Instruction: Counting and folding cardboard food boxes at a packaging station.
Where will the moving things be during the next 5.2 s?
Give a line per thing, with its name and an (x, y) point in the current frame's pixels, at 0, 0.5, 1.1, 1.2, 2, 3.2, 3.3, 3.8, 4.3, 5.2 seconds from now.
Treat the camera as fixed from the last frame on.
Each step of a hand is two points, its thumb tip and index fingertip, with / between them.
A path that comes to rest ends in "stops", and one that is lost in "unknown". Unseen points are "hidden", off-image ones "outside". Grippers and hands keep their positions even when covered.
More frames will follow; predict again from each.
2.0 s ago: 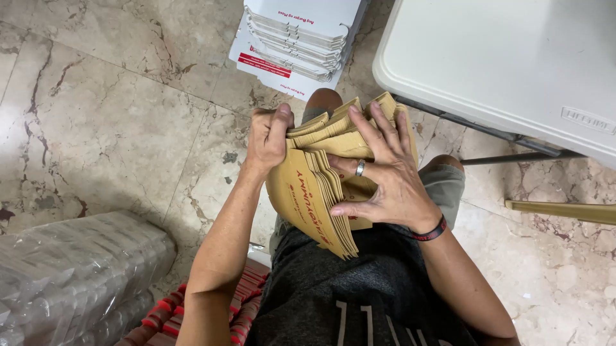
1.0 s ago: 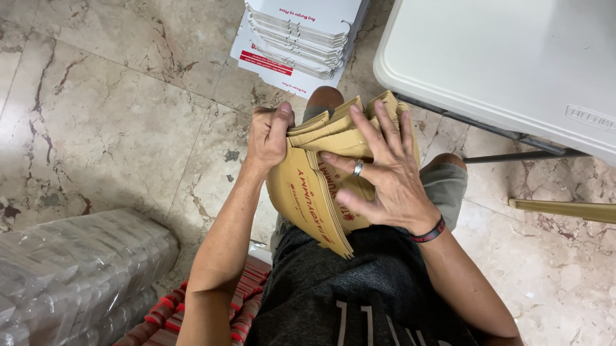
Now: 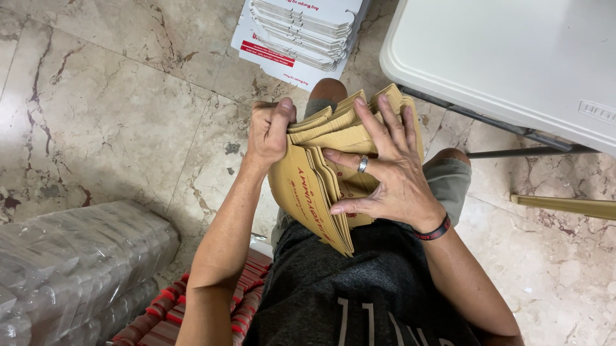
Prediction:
bundle of flat brown Takoyummy box blanks: (339, 163) (338, 163) (338, 162) (338, 162) (338, 159) (366, 149) (367, 155) (383, 159) (373, 184) (351, 183)
left hand: (288, 103)/(276, 138) (286, 102)/(274, 136) (287, 102)/(275, 135) (287, 102)/(275, 135) (290, 100)/(278, 133) (349, 130)/(349, 96) (349, 135)/(349, 105) (374, 152)/(370, 117) (372, 182)/(371, 160) (367, 158)/(361, 107)
right hand: (328, 212)/(324, 154) (326, 210)/(323, 155) (327, 209)/(324, 156) (328, 208)/(325, 155) (330, 175)/(347, 135) (441, 212)/(449, 224) (511, 213)/(505, 223) outside (525, 215)/(614, 128) (396, 205)/(423, 168)

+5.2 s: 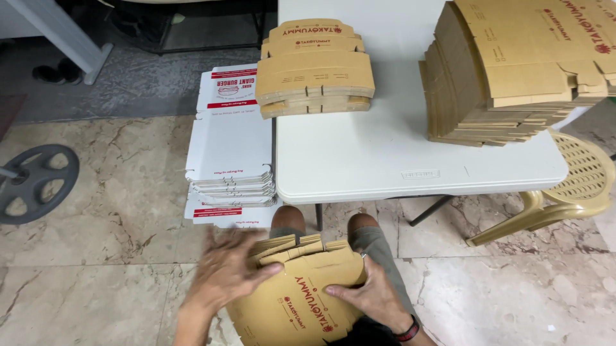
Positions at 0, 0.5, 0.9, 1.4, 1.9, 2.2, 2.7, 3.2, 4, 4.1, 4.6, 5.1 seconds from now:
bundle of flat brown Takoyummy box blanks: (296, 293) (322, 292) (336, 190) (332, 183) (334, 150) (323, 155) stops
bundle of flat brown Takoyummy box blanks: hidden hidden hidden hidden hidden hidden (546, 39) (542, 45) (583, 14) (597, 2) (542, 81) (473, 129)
left hand: (280, 267)/(271, 233) (288, 288)/(281, 263) (334, 143)/(350, 129) (322, 149)/(321, 126) (331, 123)/(332, 97) (536, 119)/(479, 40) (543, 77)/(491, 48) (531, 79)/(489, 43) (525, 81)/(484, 49) (526, 80)/(489, 46) (452, 82)/(408, 3) (420, 130)/(408, 97)
right hand: (327, 294)/(337, 256) (353, 293)/(366, 277) (367, 231)/(358, 231) (354, 200)/(345, 201) (473, 177)/(448, 176) outside (584, 25)/outside (577, 27)/outside outside outside (552, 54)/outside (470, 108)/(494, 107)

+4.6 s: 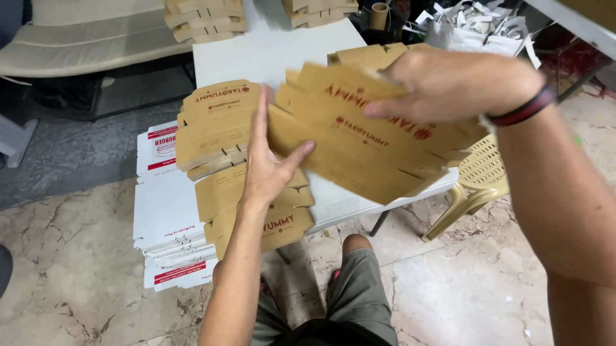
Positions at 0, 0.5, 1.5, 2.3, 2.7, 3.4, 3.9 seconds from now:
bundle of flat brown Takoyummy box blanks: (371, 133) (357, 163) (370, 163) (395, 224) (356, 194) (375, 164) (377, 155)
single flat brown box blank: hidden hidden (359, 189) (262, 110) (339, 168) hidden hidden
left hand: (313, 141)/(262, 87) (321, 170)/(306, 143) (301, 204)/(300, 201) (227, 147)/(232, 139) (288, 180)/(297, 180) (335, 177)/(325, 144) (329, 170)/(311, 130)
right hand: (368, 115)/(409, 117) (342, 152)/(365, 144) (352, 125)/(379, 150) (425, 234)/(434, 220) (409, 195)/(406, 185) (377, 160)/(395, 156) (422, 166)/(440, 132)

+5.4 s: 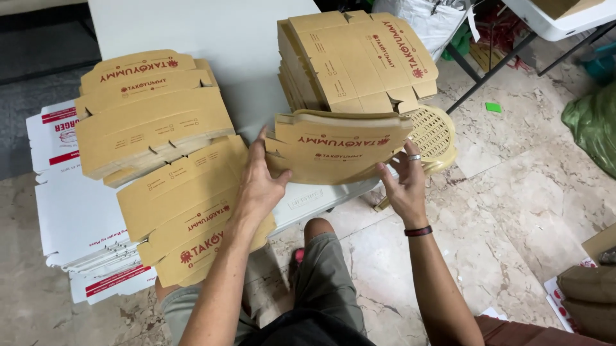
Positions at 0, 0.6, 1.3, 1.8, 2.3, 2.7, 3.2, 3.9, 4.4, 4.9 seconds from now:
bundle of flat brown Takoyummy box blanks: (337, 149) (334, 158) (313, 222) outside outside outside outside outside outside outside
left hand: (290, 172)/(265, 128) (285, 179)/(271, 151) (137, 273)/(222, 209) outside outside outside outside outside outside outside
right hand: (375, 168)/(398, 136) (327, 165)/(340, 98) (400, 215)/(430, 234) outside/(211, 304) outside outside outside outside outside outside

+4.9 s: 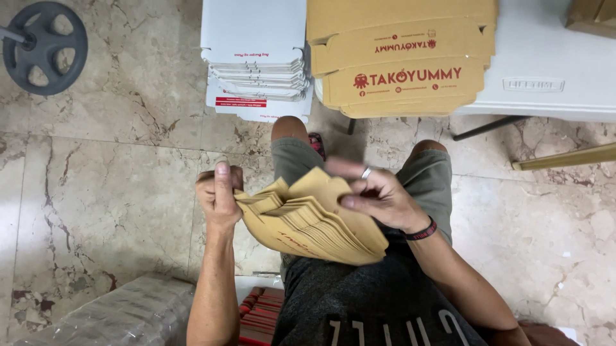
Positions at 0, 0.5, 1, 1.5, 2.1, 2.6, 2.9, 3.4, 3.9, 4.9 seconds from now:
left hand: (223, 165)/(239, 204) (234, 159)/(246, 196) (231, 162)/(245, 199) (235, 162)/(249, 198) (236, 162)/(249, 197) (241, 161)/(253, 196) stops
right hand: (343, 201)/(328, 180) (346, 226)/(340, 214) (343, 226)/(332, 209) (342, 232)/(323, 202) (340, 219)/(318, 183) (345, 204)/(323, 190) (340, 236)/(325, 204) (344, 220)/(328, 198) (336, 238)/(321, 201) (336, 246)/(316, 200)

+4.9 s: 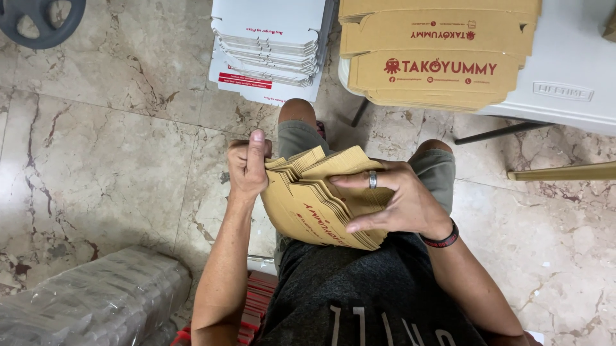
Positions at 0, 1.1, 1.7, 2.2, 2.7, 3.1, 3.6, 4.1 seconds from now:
bundle of flat brown Takoyummy box blanks: (325, 199) (327, 183) (318, 188) (363, 169) (407, 145) (481, 104) (462, 106) (384, 119)
a few flat brown box blanks: hidden hidden hidden (401, 216) outside outside stops
left hand: (258, 133)/(262, 171) (265, 141)/(272, 172) (308, 174)/(306, 150) (292, 140)/(337, 130) unknown
right hand: (350, 232)/(335, 183) (361, 196)/(340, 183) (361, 219)/(355, 212) (493, 222)/(547, 149) outside outside (520, 119)/(513, 91) (493, 137)/(496, 100)

